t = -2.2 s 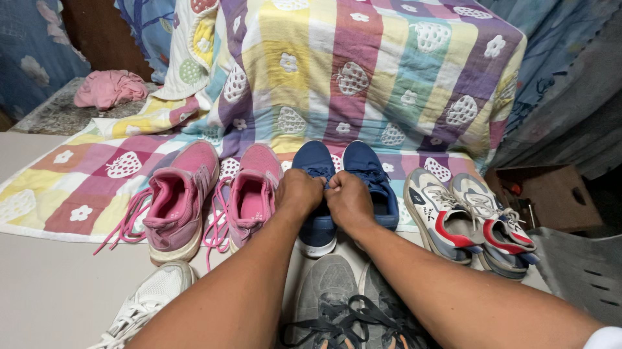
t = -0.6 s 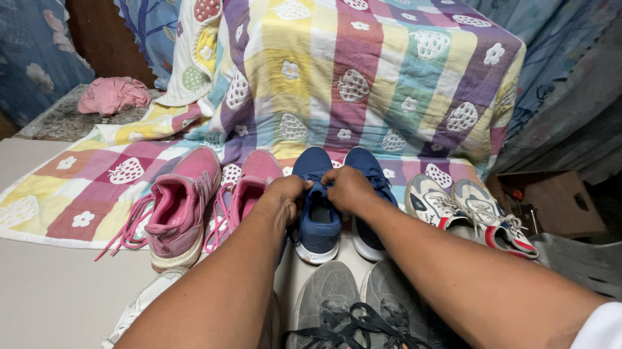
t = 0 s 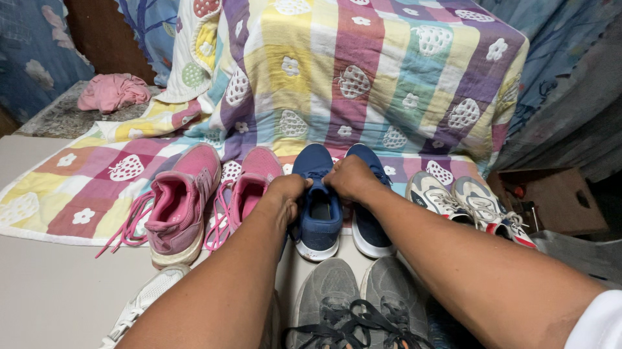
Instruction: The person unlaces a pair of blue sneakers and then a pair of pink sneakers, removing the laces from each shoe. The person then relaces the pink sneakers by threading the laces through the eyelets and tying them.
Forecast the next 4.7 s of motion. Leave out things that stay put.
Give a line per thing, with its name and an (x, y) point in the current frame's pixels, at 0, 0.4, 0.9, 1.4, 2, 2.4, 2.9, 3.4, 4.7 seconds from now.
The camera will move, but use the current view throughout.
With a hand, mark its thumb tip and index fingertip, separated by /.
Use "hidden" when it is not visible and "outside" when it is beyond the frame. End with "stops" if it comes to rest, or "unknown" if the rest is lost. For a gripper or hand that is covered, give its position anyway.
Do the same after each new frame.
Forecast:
left hand: (311, 180)/(310, 187) (309, 181)/(308, 189) (300, 173)/(300, 175) (297, 195)/(285, 173) (294, 198)/(281, 180) (284, 169)/(286, 161) (292, 180)/(287, 165) (291, 170)/(289, 172) (304, 191)/(300, 185)
right hand: (326, 181)/(333, 186) (324, 186)/(322, 182) (354, 147)/(348, 149) (367, 138)/(366, 138) (345, 168)/(346, 174) (351, 183)/(345, 186) (360, 156)/(362, 144) (320, 189)/(323, 178) (318, 203)/(318, 181)

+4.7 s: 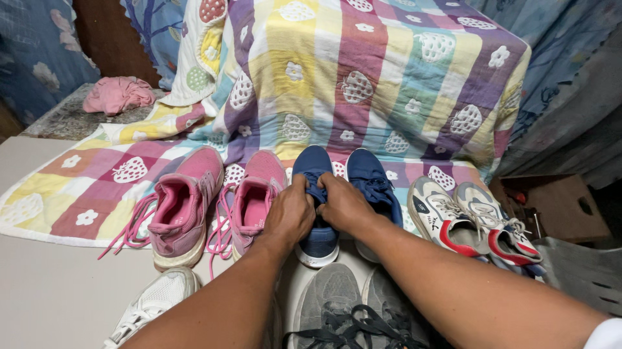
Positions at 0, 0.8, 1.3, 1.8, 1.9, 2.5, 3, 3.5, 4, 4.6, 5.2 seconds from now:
navy blue shoelace: (315, 185) (321, 185) (321, 185) (323, 178) (324, 174) (328, 176) (324, 184) stops
left hand: (306, 194)/(302, 189) (313, 208)/(299, 198) (304, 189)/(292, 187) (300, 149)/(310, 153) (315, 156)/(325, 155) (321, 163)/(314, 145) (314, 154)/(299, 162) (320, 175)/(316, 178) (316, 175)/(315, 178) (317, 172)/(317, 174) (316, 176)/(318, 172)
right hand: (320, 207)/(321, 185) (330, 202)/(334, 187) (359, 188)/(362, 186) (344, 142)/(340, 148) (339, 150)/(332, 148) (333, 162)/(333, 151) (330, 176)/(342, 189) (326, 169)/(323, 168) (325, 179)/(323, 177) (325, 173)/(326, 170) (325, 176)/(324, 181)

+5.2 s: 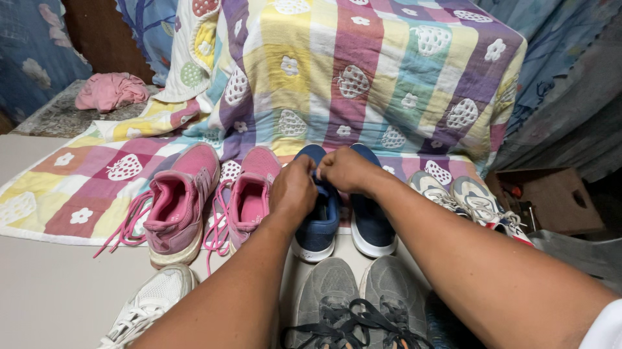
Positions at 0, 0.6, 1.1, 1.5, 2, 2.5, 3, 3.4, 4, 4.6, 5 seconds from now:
left hand: (309, 172)/(311, 168) (308, 170)/(308, 175) (280, 156)/(277, 170) (252, 129)/(251, 145) (298, 176)/(295, 172) (296, 190)/(293, 183) (287, 186)/(286, 181) (301, 181)/(288, 182) (308, 154)/(314, 152) (316, 160)/(308, 131) (308, 172)/(314, 141)
right hand: (318, 172)/(317, 178) (318, 167)/(321, 174) (328, 181)/(331, 183) (350, 174)/(353, 173) (336, 186)/(322, 173) (327, 176)/(328, 181) (348, 179)/(348, 179) (352, 167)/(369, 171) (327, 153)/(323, 146) (321, 154)/(315, 153) (323, 173)/(321, 174)

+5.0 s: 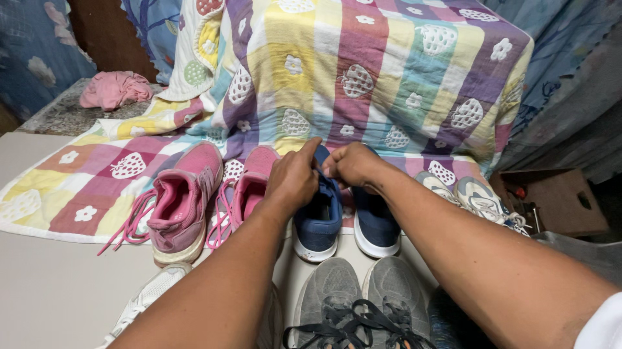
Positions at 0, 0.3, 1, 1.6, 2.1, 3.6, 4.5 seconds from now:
left hand: (312, 172)/(318, 140) (314, 168)/(304, 151) (315, 180)/(311, 177) (304, 174)/(300, 172) (280, 188)/(274, 181) (303, 197)/(296, 193) (304, 195)/(303, 180)
right hand: (326, 172)/(324, 174) (334, 175)/(324, 177) (327, 174)/(315, 176) (335, 166)/(333, 164) (362, 166)/(360, 166) (340, 178)/(339, 180) (330, 186)/(322, 182)

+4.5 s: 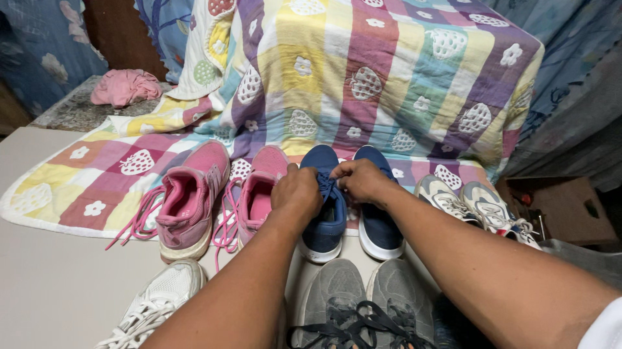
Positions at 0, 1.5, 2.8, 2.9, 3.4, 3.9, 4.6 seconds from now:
navy blue sneaker: (323, 203) (326, 202) (326, 204) (326, 203) (321, 201) (326, 197) (344, 195)
navy blue shoelace: (328, 185) (334, 186) (329, 185) (328, 184) (329, 181) (345, 181) (345, 181)
left hand: (314, 192)/(314, 178) (321, 185)/(321, 184) (325, 197)/(316, 203) (324, 190)/(314, 198) (323, 180)/(320, 175) (314, 203)/(310, 198) (333, 198)/(327, 192)
right hand: (339, 185)/(331, 181) (341, 183)/(335, 182) (332, 180)/(346, 190) (331, 178)/(337, 186) (330, 177)/(326, 180) (338, 194)/(347, 196) (374, 186)/(375, 185)

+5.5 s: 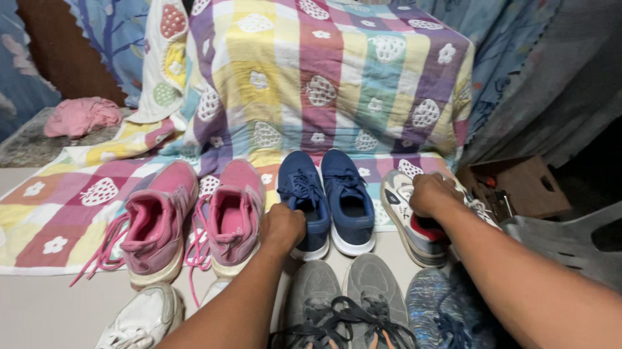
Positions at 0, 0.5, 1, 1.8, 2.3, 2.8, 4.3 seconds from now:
navy blue sneaker: (304, 204) (317, 203) stops
pink sneaker: (234, 216) (234, 216) (256, 210) (255, 214) (239, 220) (230, 216) (230, 216)
pink shoelace: (197, 242) (197, 242) (224, 214) (224, 213) (177, 143) (199, 186) (253, 177)
left hand: (296, 211)/(288, 211) (290, 199)/(289, 204) (224, 238)/(220, 223) (228, 175)/(224, 183) (145, 70)/(147, 71) (134, 150)/(138, 150) (186, 154)/(191, 146)
right hand: (421, 198)/(416, 184) (346, 180)/(343, 172) (254, 243)/(239, 219) (237, 223)/(243, 202) (236, 179)/(236, 184) (276, 190)/(272, 187) (297, 165)/(293, 163)

